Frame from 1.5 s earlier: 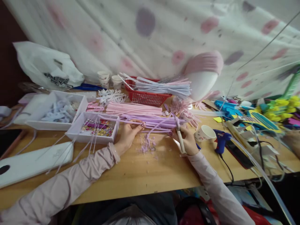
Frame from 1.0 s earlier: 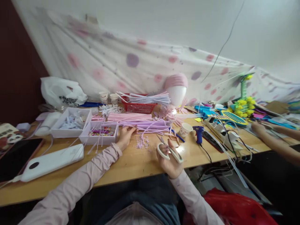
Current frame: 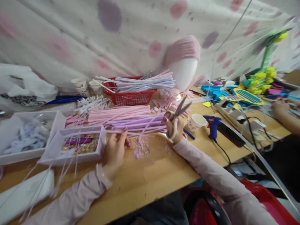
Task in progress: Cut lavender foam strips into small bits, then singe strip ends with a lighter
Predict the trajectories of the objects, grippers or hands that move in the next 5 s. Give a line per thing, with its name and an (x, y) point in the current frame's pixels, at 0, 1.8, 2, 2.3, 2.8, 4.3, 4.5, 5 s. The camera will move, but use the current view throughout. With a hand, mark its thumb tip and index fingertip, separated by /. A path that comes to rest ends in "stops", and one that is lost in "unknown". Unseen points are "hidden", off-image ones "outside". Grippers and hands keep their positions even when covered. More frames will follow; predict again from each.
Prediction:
white-handled scissors: (175, 117) (163, 134) (162, 131) (152, 133) (157, 132) (150, 137) stops
lavender fuzzy strip: (115, 132) hidden (112, 139) (113, 134) (115, 134) stops
right hand: (164, 119)/(166, 121) (155, 138)/(160, 138) (153, 137)/(157, 136) (146, 142)/(149, 140) (150, 139)/(154, 137) (154, 141)/(154, 136) stops

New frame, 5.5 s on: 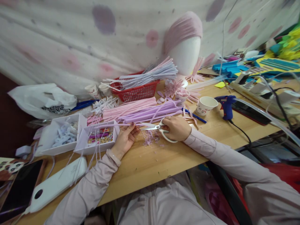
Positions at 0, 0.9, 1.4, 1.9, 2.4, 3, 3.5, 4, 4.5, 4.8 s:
left hand: (135, 123)/(133, 125) (133, 123)/(131, 123) (134, 123)/(132, 124) (138, 126)/(135, 125) (141, 129)/(139, 128) (141, 129)/(137, 127) (138, 128)/(134, 127) stops
right hand: (161, 131)/(164, 127) (163, 129)/(167, 128) (164, 125)/(168, 126) (163, 128)/(164, 125) (163, 130)/(165, 126) (160, 132)/(165, 130) (161, 133)/(166, 131) (161, 136)/(167, 133) (161, 134)/(167, 131) (163, 132)/(167, 130)

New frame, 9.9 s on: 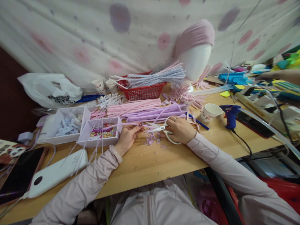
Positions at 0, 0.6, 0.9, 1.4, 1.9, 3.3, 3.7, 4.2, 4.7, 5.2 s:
right hand: (167, 131)/(168, 128) (166, 131)/(171, 129) (165, 132)/(171, 130) (166, 131)/(170, 129) (166, 131)/(170, 129) (165, 131)/(171, 130) (166, 131)/(171, 130) (164, 133)/(170, 131) (165, 133)/(171, 132) (167, 132)/(172, 133)

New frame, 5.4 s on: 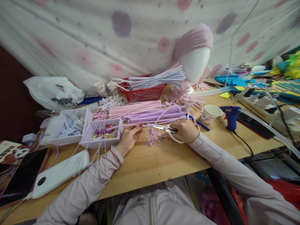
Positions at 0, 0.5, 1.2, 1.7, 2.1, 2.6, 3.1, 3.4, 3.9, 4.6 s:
left hand: (142, 126)/(141, 126) (143, 127)/(141, 125) (146, 130)/(144, 127) (146, 129)/(144, 126) (145, 128)/(144, 126) (144, 128)/(143, 126) (143, 125)/(140, 126) (143, 126)/(139, 129) (145, 129)/(142, 133) (143, 127)/(142, 129)

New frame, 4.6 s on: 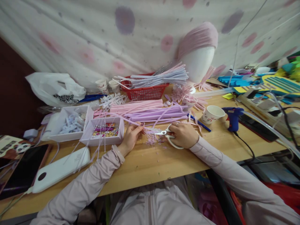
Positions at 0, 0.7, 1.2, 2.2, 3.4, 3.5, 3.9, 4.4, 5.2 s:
white-handled scissors: (165, 133) (165, 130) (165, 131) (165, 130) (166, 132) (166, 132) (175, 122) (184, 128) (185, 141)
left hand: (144, 126)/(142, 127) (144, 125)/(143, 127) (144, 124)/(142, 126) (144, 125)/(143, 126) (146, 126)/(144, 126) (146, 126)/(144, 126) (142, 123)/(141, 125) (134, 119)/(135, 122) (137, 122)/(136, 124)
right hand: (167, 135)/(172, 134) (168, 133)/(172, 132) (167, 133)/(173, 133) (168, 133)/(172, 132) (168, 134)/(173, 134) (168, 134)/(173, 135) (177, 127)/(181, 126) (189, 131)/(191, 129) (189, 138)/(192, 148)

